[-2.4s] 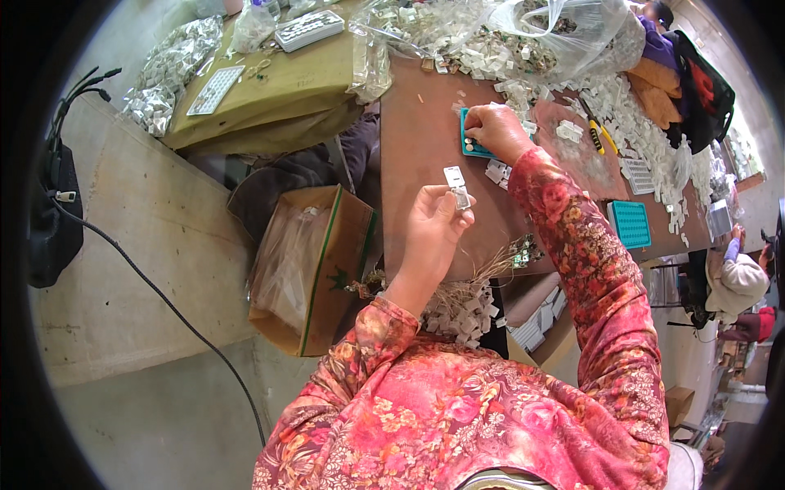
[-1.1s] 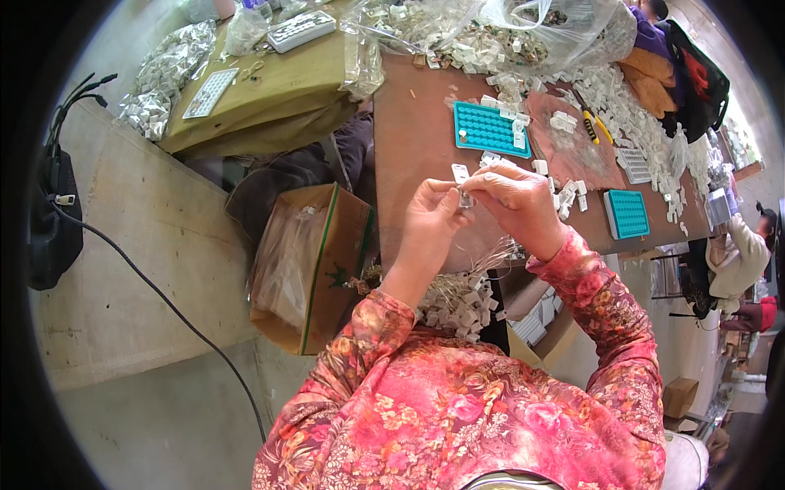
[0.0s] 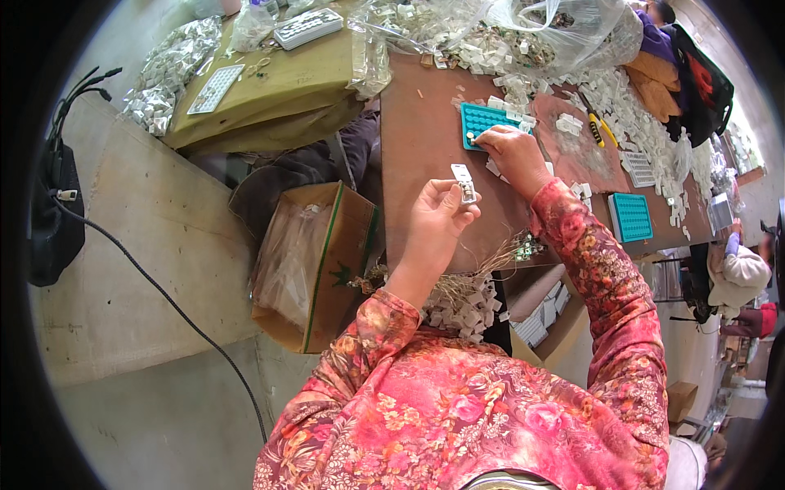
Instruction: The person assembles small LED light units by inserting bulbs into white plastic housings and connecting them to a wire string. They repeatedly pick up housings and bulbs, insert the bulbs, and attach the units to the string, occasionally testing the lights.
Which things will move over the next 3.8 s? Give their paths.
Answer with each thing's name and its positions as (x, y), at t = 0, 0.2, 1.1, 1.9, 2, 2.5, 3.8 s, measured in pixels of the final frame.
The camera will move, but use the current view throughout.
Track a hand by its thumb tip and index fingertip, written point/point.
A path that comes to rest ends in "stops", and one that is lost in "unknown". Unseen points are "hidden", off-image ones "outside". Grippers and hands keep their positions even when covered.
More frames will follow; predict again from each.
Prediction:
white plastic battery housing: (465, 185) (465, 185) (467, 185) (468, 184) (469, 185) (465, 183) (506, 202)
right hand: (484, 147)/(478, 141) (481, 141)/(478, 139) (482, 140)/(481, 134) (478, 191)/(477, 186) (479, 192)/(478, 186) (479, 199)/(473, 189) (508, 221)/(510, 201)

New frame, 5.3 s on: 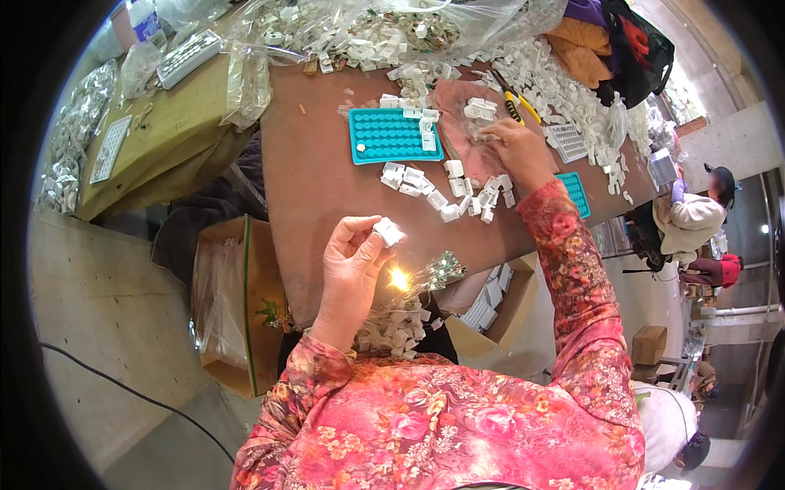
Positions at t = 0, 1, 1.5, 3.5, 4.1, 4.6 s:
white plastic battery housing: (389, 232) (386, 230) (388, 230) (402, 242) stops
left hand: (373, 233)/(377, 219) (368, 230)/(377, 215) (367, 228)/(379, 214) (391, 232)/(402, 225) (392, 233)/(405, 229) (389, 236)/(404, 231)
right hand: (493, 139)/(491, 136) (493, 149)/(495, 149) (495, 148)/(495, 149) (415, 238)/(416, 233) (415, 239)/(414, 237) (419, 251)/(412, 243)

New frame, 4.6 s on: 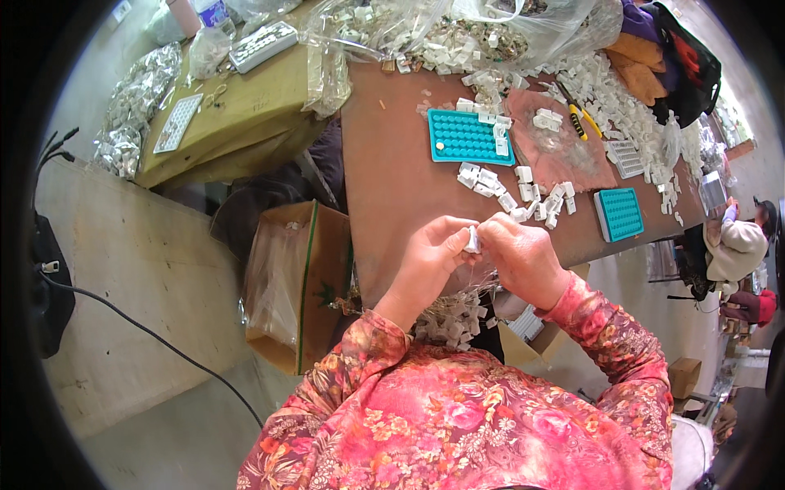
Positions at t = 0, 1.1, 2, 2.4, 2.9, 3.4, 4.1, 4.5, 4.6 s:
white plastic battery housing: (472, 240) (524, 366) hidden hidden hidden hidden hidden hidden hidden
white plastic battery housing: hidden hidden (466, 229) (435, 251) (425, 241) (423, 238) (454, 234) (462, 240) (465, 245)
small green circuit board with LED wire: hidden hidden hidden (530, 266) (496, 223) (469, 233) (473, 242) (464, 254) (466, 260)
left hand: (462, 229)/(476, 227) (504, 375)/(516, 369) (465, 224)/(475, 209) (435, 246)/(444, 232) (429, 245)/(424, 231) (423, 248)/(421, 241) (456, 252)/(444, 235) (460, 262)/(452, 245) (461, 267)/(452, 251)
right hand: (489, 247)/(484, 238) (529, 196)/(533, 193) (523, 241)/(531, 218) (535, 273)/(540, 261) (510, 224)/(497, 210) (478, 246)/(454, 220) (484, 253)/(471, 246) (476, 267)/(470, 260) (475, 275)/(473, 265)

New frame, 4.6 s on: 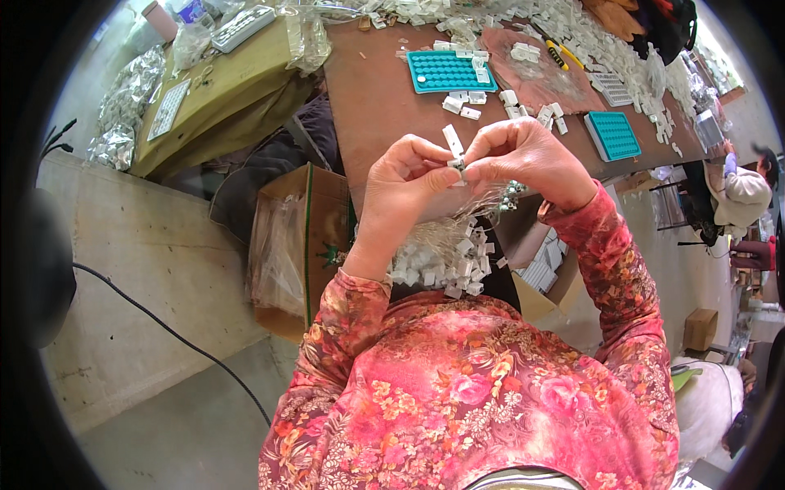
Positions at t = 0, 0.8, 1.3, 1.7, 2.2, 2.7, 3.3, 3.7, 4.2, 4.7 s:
white plastic battery housing: (455, 151) (424, 145) (421, 131) (389, 111) (417, 122) (419, 123) stops
small green circuit board with LED wire: (457, 164) (427, 154) (423, 146) (421, 140) (418, 133) (423, 132) stops
silver button cell battery: (421, 78) (421, 78) (421, 78) (421, 78) (423, 94) (428, 125) hidden hidden hidden hidden
small bunch of white plastic housings: (481, 67) (481, 67) (481, 67) (481, 67) (481, 67) (481, 67) (481, 67) (470, 63) (499, 20) hidden
left hand: (454, 173)/(442, 158) (428, 163)/(417, 157) (407, 137)/(416, 136) (375, 123)/(383, 114) (410, 135)/(410, 126) (414, 133)/(412, 130) stops
right hand: (469, 174)/(466, 169) (452, 173)/(452, 175) (456, 166)/(448, 156) (432, 78)/(429, 73) (431, 95)/(432, 86) (441, 127)/(440, 118) (450, 118)/(446, 111) (470, 68)/(485, 60) (506, 28)/(511, 8) (467, 93)/(472, 87)

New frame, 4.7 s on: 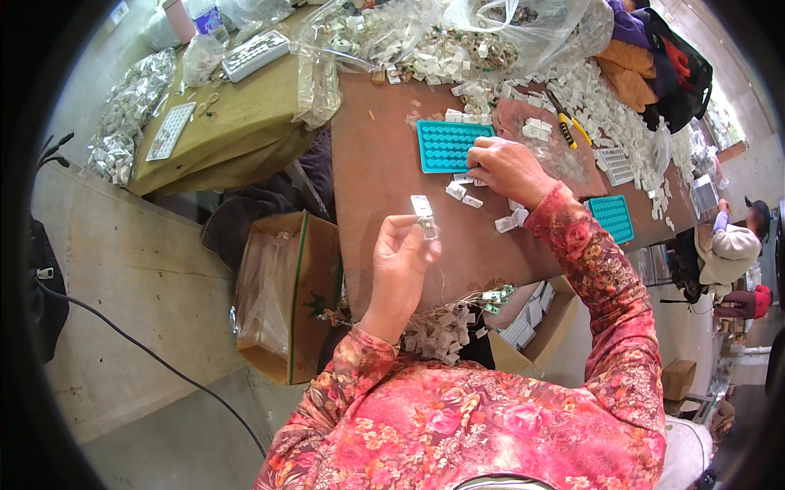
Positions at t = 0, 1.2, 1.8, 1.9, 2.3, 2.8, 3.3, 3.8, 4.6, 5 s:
teal plastic battery tray: (457, 147) (472, 114) (563, 216) (554, 227) stops
right hand: (472, 172)/(477, 166) (506, 130)/(505, 124) (568, 205)/(572, 195) (536, 166)/(531, 157) (486, 134)/(486, 131) (487, 137)/(489, 131) (488, 131)/(487, 125) (484, 124)/(481, 117) (452, 228)/(448, 221) (444, 223)/(441, 214)

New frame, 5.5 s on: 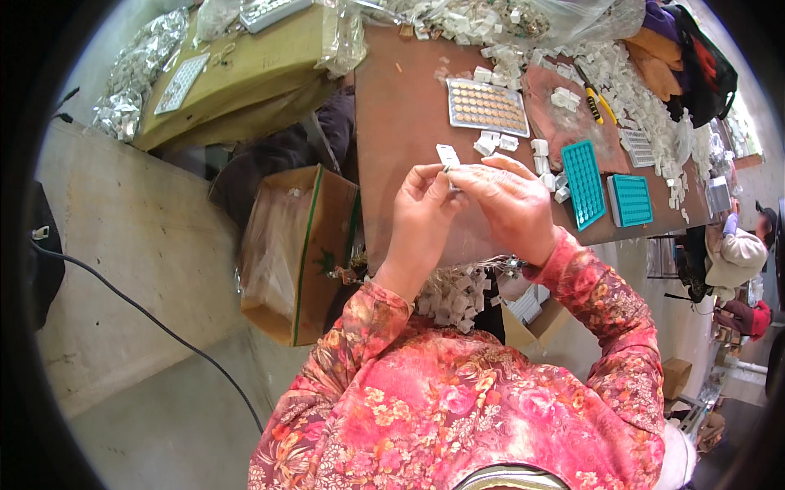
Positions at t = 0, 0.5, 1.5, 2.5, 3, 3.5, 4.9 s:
white plastic battery housing: (450, 164) (483, 191) (485, 192) (481, 183) (476, 192) (487, 200) (475, 191)
left hand: (440, 169)/(444, 165) (466, 184)/(478, 172) (474, 194)/(477, 185) (463, 180)/(469, 171) (463, 195)/(466, 183) (479, 202)/(479, 191) (458, 181)/(472, 173)
right hand: (472, 191)/(461, 166) (488, 198)/(492, 177) (489, 205)/(490, 182) (494, 198)/(496, 167) (457, 61)/(456, 56) (462, 55)/(461, 55) (491, 185)/(492, 175)

